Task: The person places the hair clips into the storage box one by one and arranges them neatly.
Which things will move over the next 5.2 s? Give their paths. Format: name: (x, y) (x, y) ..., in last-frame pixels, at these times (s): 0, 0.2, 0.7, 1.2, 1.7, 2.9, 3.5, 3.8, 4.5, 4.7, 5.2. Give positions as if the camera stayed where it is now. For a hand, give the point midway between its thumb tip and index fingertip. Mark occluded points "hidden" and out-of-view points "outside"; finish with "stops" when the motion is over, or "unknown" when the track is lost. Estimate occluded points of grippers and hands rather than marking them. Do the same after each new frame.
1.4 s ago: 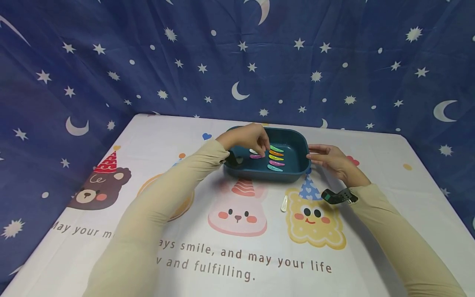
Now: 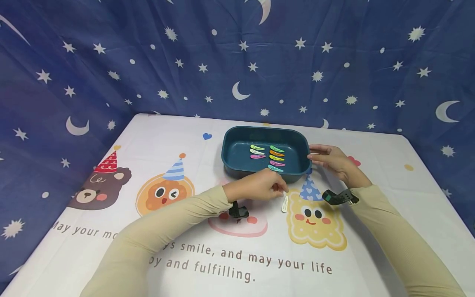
white hair clip: (284, 204) (284, 204) (284, 204) (285, 204) (284, 205) (285, 204) (276, 165) (271, 153) (261, 151) (261, 155) (259, 161)
left hand: (284, 194) (282, 196) (282, 200) (282, 206) (279, 201) (277, 203) (269, 166) (263, 154) (255, 151) (255, 153) (253, 159)

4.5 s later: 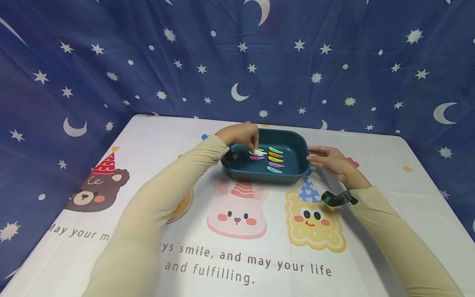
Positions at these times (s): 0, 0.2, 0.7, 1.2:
white hair clip: (260, 152) (260, 156) (257, 162) (256, 163)
left hand: (254, 152) (254, 155) (252, 160) (249, 162)

